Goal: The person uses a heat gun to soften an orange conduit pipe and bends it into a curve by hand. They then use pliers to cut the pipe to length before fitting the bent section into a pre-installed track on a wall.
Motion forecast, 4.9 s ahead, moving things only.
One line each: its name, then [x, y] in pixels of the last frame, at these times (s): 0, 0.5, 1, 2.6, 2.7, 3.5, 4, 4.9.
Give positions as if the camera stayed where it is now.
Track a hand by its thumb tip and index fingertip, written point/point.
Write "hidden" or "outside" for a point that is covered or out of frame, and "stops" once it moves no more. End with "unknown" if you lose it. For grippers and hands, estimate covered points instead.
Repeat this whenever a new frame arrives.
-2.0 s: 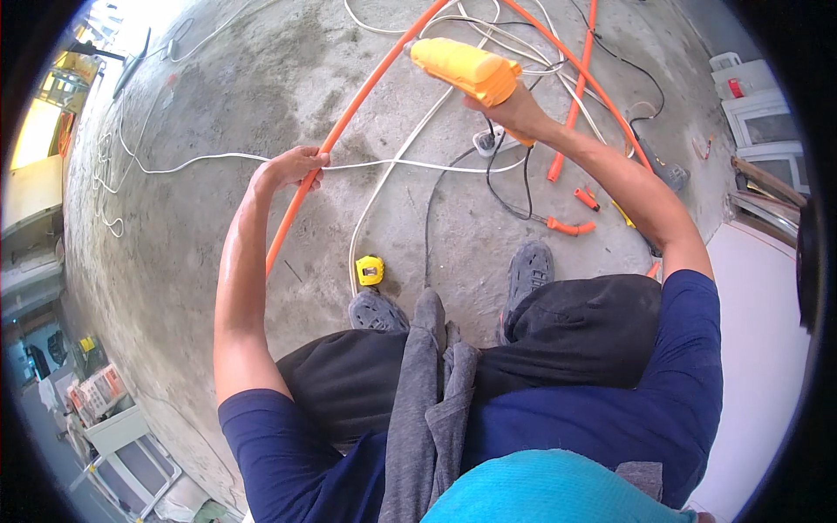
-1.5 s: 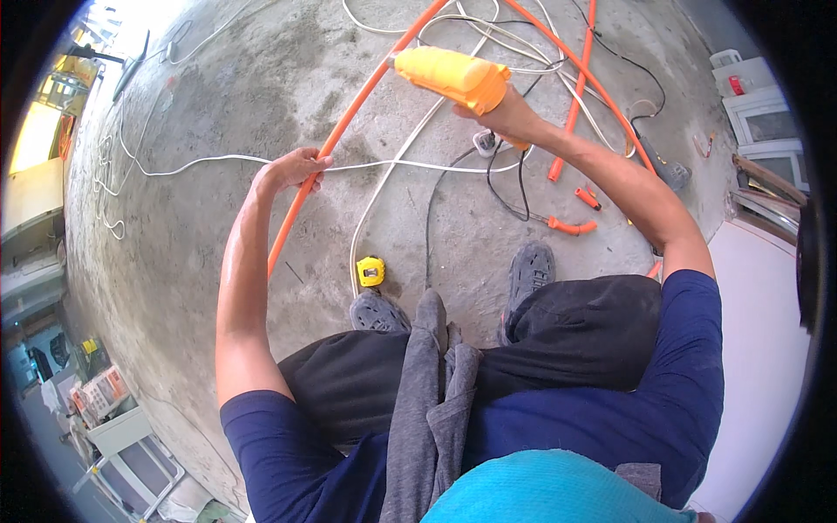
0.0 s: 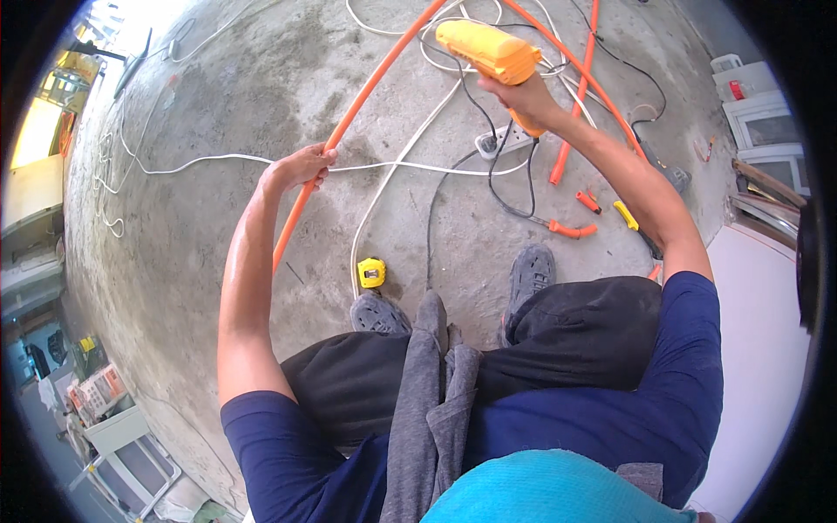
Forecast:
yellow heat gun: [493, 54] [452, 105] [506, 40] [474, 56] [478, 52] [482, 49] [464, 73] [462, 79]
right hand: [480, 81]/[486, 77] [459, 131]/[457, 110] [494, 68]/[502, 64] [470, 87]/[475, 69] [473, 82]/[479, 68] [480, 78]/[486, 68] [464, 105]/[464, 81] [464, 107]/[463, 81]

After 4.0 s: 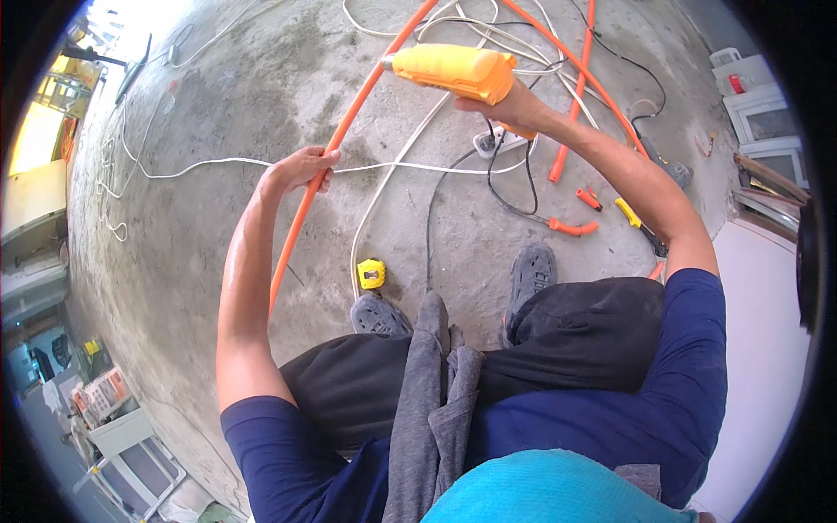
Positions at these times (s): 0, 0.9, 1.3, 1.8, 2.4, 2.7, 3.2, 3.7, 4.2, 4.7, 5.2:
yellow heat gun: [458, 72] [456, 77] [487, 32] [470, 59] [476, 58] [500, 31] [463, 74] [476, 59] [500, 26] [469, 75] [462, 79]
right hand: [458, 104]/[458, 80] [458, 105]/[457, 80] [478, 60]/[488, 56] [468, 87]/[474, 70] [474, 85]/[480, 66] [490, 58]/[499, 48] [463, 102]/[465, 80] [473, 88]/[475, 68] [488, 54]/[498, 53] [469, 104]/[470, 86] [461, 110]/[461, 89]

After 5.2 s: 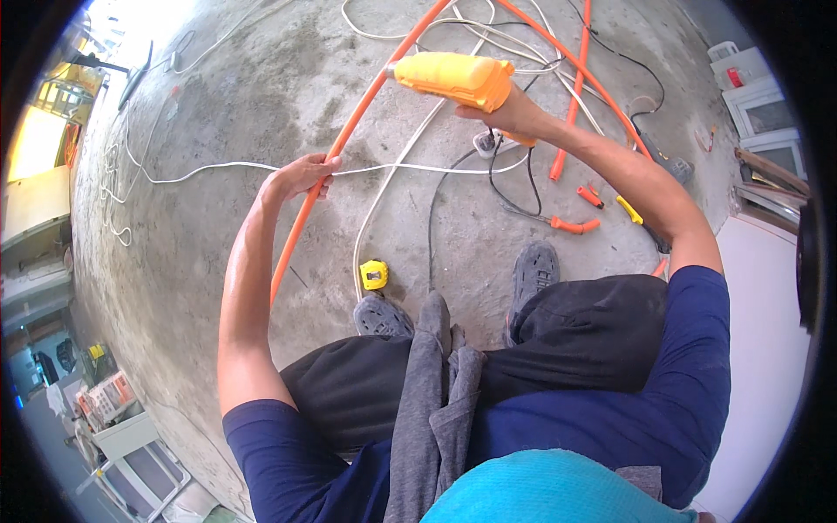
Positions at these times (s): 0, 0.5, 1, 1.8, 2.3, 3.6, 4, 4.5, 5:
yellow heat gun: [458, 80] [496, 34] [496, 31] [447, 91] [490, 48] [451, 92] [459, 82] [497, 38] [499, 38]
right hand: [457, 111]/[457, 90] [485, 61]/[494, 60] [485, 57]/[496, 57] [450, 120]/[450, 98] [483, 78]/[488, 70] [453, 122]/[454, 104] [463, 113]/[465, 95] [489, 66]/[495, 62] [490, 64]/[499, 64]

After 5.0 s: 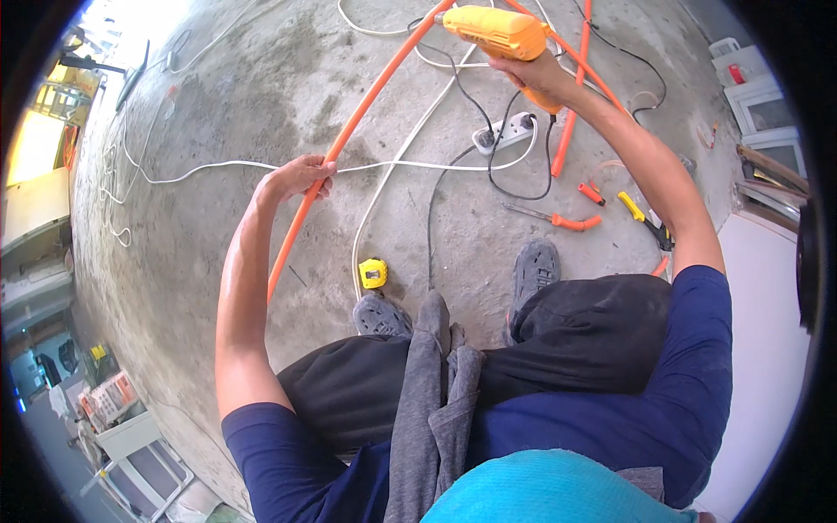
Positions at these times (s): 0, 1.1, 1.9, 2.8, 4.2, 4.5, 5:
yellow heat gun: [498, 33] [451, 84] [478, 53] [449, 70] [436, 96] [470, 61] [485, 43]
long orange conduit pipe: [374, 90] [369, 93] [369, 89] [357, 100] stops
right hand: [489, 60]/[499, 59] [454, 115]/[456, 94] [473, 83]/[485, 79] [451, 108]/[461, 98] [445, 128]/[450, 112] [467, 92]/[474, 80] [480, 72]/[489, 69]

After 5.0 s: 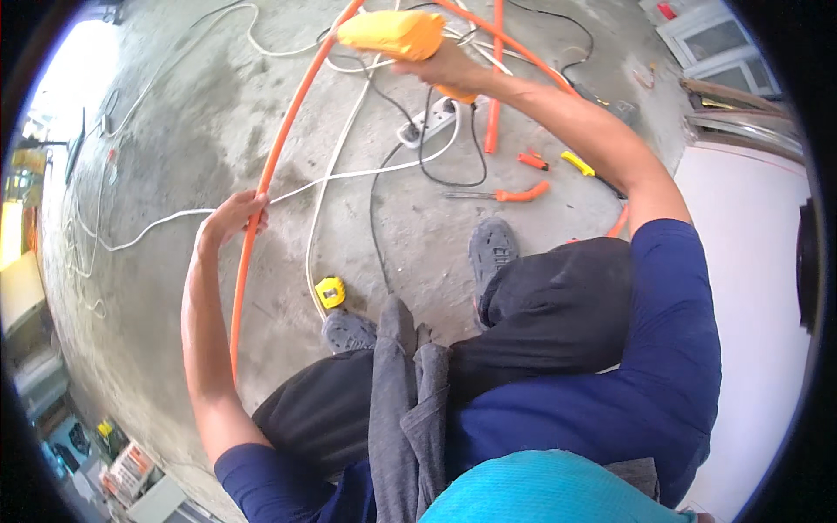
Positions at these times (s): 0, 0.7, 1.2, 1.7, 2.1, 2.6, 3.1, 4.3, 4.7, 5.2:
yellow heat gun: [395, 35] [348, 111] [387, 53] [400, 32] [359, 90] [357, 79] [426, 40] [397, 43] [408, 34] [358, 100]
right hand: [394, 66]/[405, 60] [363, 141]/[365, 119] [387, 84]/[393, 71] [396, 62]/[409, 58] [369, 119]/[371, 97] [366, 107]/[363, 86] [401, 51]/[397, 35] [392, 80]/[396, 70] [401, 65]/[411, 60] [367, 130]/[368, 108]

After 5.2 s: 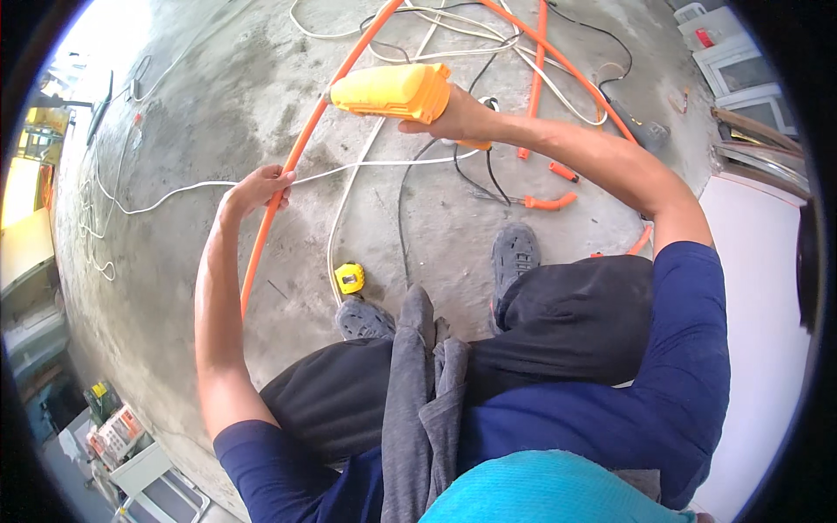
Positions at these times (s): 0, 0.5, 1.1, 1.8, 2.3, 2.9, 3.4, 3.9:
yellow heat gun: [395, 93] [426, 55] [446, 30] [390, 107] [436, 45] [443, 41] [396, 98] [418, 74]
right hand: [401, 123]/[403, 102] [425, 87]/[430, 72] [441, 60]/[449, 54] [398, 135]/[396, 107] [433, 79]/[440, 69] [436, 75]/[446, 69] [398, 130]/[396, 105] [419, 106]/[420, 85]

